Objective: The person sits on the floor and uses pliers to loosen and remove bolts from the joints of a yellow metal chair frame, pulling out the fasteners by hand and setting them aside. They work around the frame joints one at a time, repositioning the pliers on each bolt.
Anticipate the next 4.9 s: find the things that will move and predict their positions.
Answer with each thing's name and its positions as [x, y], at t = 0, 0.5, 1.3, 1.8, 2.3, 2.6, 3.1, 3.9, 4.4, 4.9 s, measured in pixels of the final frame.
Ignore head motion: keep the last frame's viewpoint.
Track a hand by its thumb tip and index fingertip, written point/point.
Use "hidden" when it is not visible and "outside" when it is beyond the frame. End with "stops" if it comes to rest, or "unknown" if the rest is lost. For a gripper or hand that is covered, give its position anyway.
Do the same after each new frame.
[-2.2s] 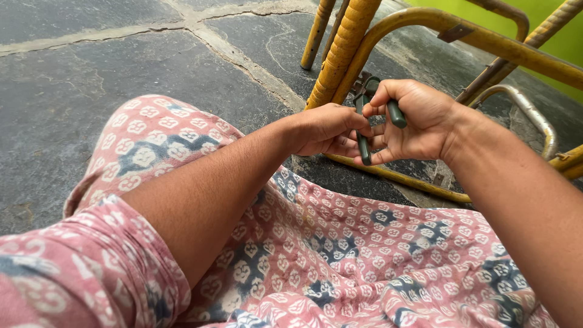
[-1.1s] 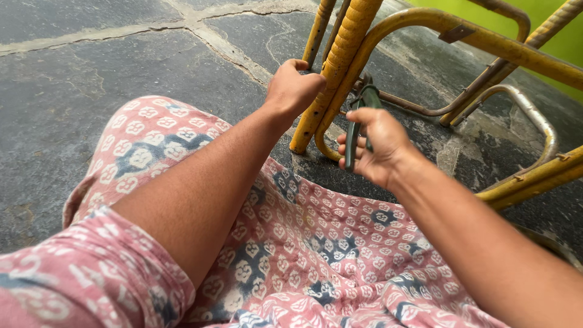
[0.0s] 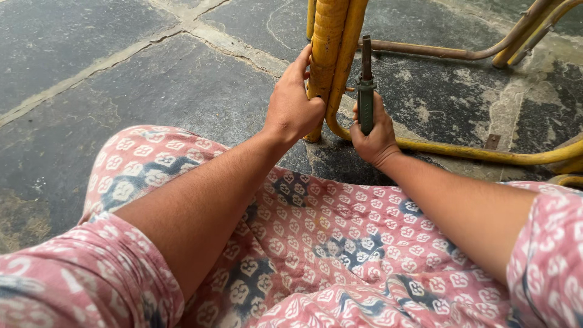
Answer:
green-handled pliers: [366, 87] [366, 92] [369, 80] [366, 83] [360, 97] [362, 97] [372, 83] [383, 56] [385, 50] [383, 48]
left hand: [312, 101]/[307, 42] [312, 97]/[307, 43] [310, 92]/[308, 50] [315, 95]/[310, 55] [314, 93]/[307, 49] [309, 95]/[307, 50] [310, 91]/[310, 51] [308, 93]/[306, 54] [309, 95]/[305, 53] [381, 81]/[360, 87]
right hand: [358, 123]/[359, 100] [363, 137]/[364, 103] [373, 79]/[377, 88] [360, 100]/[365, 103] [347, 137]/[346, 125] [352, 135]/[355, 114] [377, 95]/[375, 98] [392, 31]/[386, 57] [401, 26]/[385, 51] [387, 24]/[373, 71]

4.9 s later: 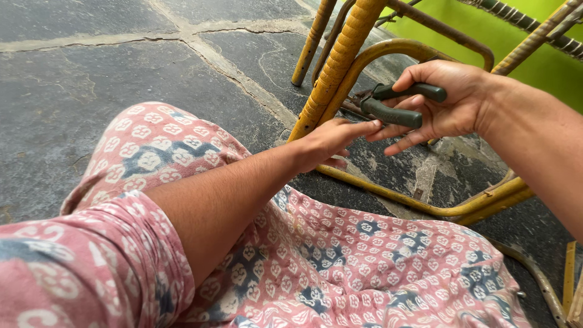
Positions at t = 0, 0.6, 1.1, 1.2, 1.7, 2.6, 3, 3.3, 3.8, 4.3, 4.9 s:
green-handled pliers: [385, 99] [383, 105] [386, 100] [384, 98] [384, 96] [354, 131] [347, 131] [347, 131] [385, 131] [386, 125] [379, 112]
left hand: [378, 123]/[349, 125] [384, 124]/[386, 135] [383, 116]/[387, 130] [384, 114]/[387, 128] [383, 104]/[379, 126] [320, 117]/[316, 89] [312, 115]/[311, 90] [310, 112]/[314, 90] [313, 113]/[313, 93] [367, 126]/[350, 136] [390, 133]/[386, 143]
right hand: [393, 84]/[373, 113] [405, 92]/[390, 116] [405, 82]/[388, 105] [391, 81]/[376, 108] [387, 75]/[369, 107] [347, 151]/[341, 151] [335, 165]/[335, 150] [333, 164]/[340, 136] [399, 139]/[379, 138] [400, 116]/[396, 128] [394, 94]/[402, 109]

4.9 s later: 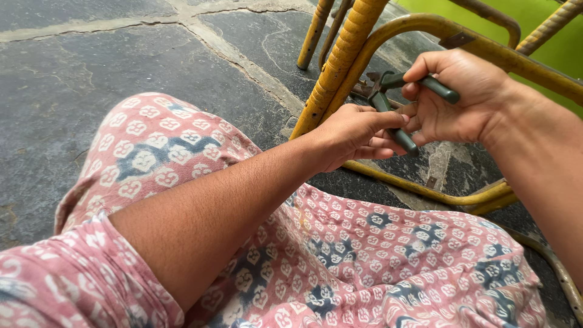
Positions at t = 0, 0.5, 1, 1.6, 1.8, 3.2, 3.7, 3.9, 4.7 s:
green-handled pliers: [390, 95] [386, 92] [383, 88] [384, 90] [384, 90] [361, 111] [356, 117] [359, 118] [385, 111]
left hand: [402, 118]/[397, 129] [397, 113]/[393, 126] [391, 104]/[388, 119] [391, 108]/[392, 120] [389, 108]/[392, 120] [331, 97]/[326, 66] [329, 98]/[323, 56] [328, 99]/[323, 56] [328, 99]/[327, 61]
right hand: [407, 74]/[416, 90] [397, 68]/[396, 93] [388, 64]/[358, 115] [388, 68]/[360, 121] [391, 68]/[362, 121] [345, 131]/[336, 137] [332, 149]/[337, 133] [337, 153]/[354, 117] [403, 111]/[367, 123]

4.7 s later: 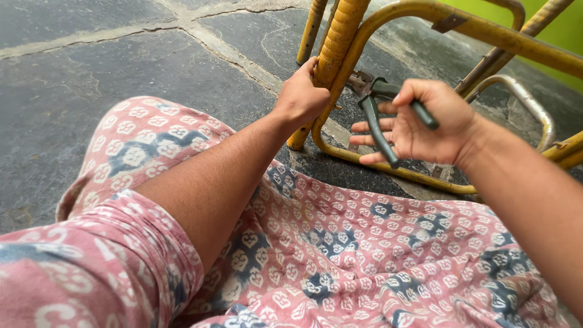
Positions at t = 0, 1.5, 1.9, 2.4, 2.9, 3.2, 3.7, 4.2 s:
green-handled pliers: [377, 100] [363, 102] [352, 111] [361, 111] [384, 82] [383, 71] [354, 142] [384, 119]
left hand: [321, 93]/[318, 55] [322, 95]/[322, 62] [318, 95]/[315, 52] [316, 93]/[315, 51] [317, 92]/[317, 56] [318, 91]/[322, 61] [317, 88]/[314, 53] [380, 117]/[371, 141]
right hand: [393, 99]/[361, 114] [366, 112]/[355, 116] [338, 146]/[338, 119] [359, 138]/[347, 129] [402, 55]/[367, 87] [396, 47]/[367, 85] [358, 148]/[337, 157] [386, 115]/[388, 128]

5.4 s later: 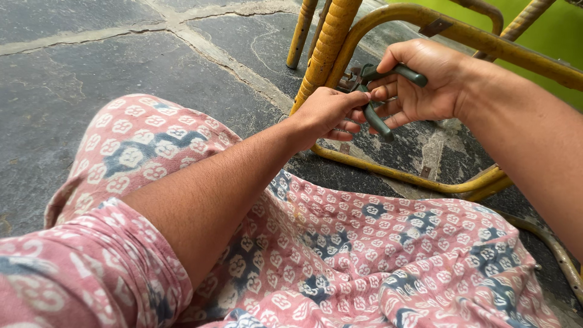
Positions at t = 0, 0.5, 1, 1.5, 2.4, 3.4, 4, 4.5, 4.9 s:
green-handled pliers: [375, 89] [373, 80] [374, 80] [347, 110] [360, 115] [379, 76] [377, 88] [376, 73] [372, 77]
left hand: [367, 97]/[364, 115] [365, 89]/[362, 110] [359, 85]/[355, 101] [318, 93]/[308, 58] [308, 97]/[304, 61] [313, 94]/[311, 72] stops
right hand: [380, 68]/[368, 86] [374, 55]/[358, 83] [372, 57]/[358, 79] [340, 134]/[341, 107] [370, 128]/[363, 127] [396, 49]/[385, 74] [401, 65]/[408, 77] [392, 42]/[399, 53] [389, 46]/[403, 54]

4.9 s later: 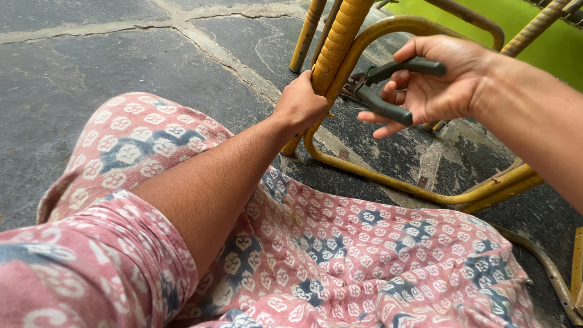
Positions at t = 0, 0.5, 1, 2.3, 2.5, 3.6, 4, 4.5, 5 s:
green-handled pliers: [377, 86] [378, 88] [369, 99] [343, 178] [343, 178] [343, 178] [343, 178] [365, 176] [391, 106]
left hand: [319, 100]/[316, 81] [318, 100]/[316, 80] [318, 100]/[317, 78] [316, 101]/[314, 69] [312, 101]/[310, 67] [313, 101]/[312, 68] [324, 157]/[315, 159] [342, 173]/[340, 181] [384, 123]/[390, 132]
right hand: [395, 56]/[408, 64] [400, 60]/[415, 71] [376, 88]/[394, 92] [363, 68]/[355, 89] [357, 80]/[352, 94] [358, 79]/[351, 92] [351, 190]/[353, 194] [356, 188]/[355, 202] [428, 85]/[430, 101]

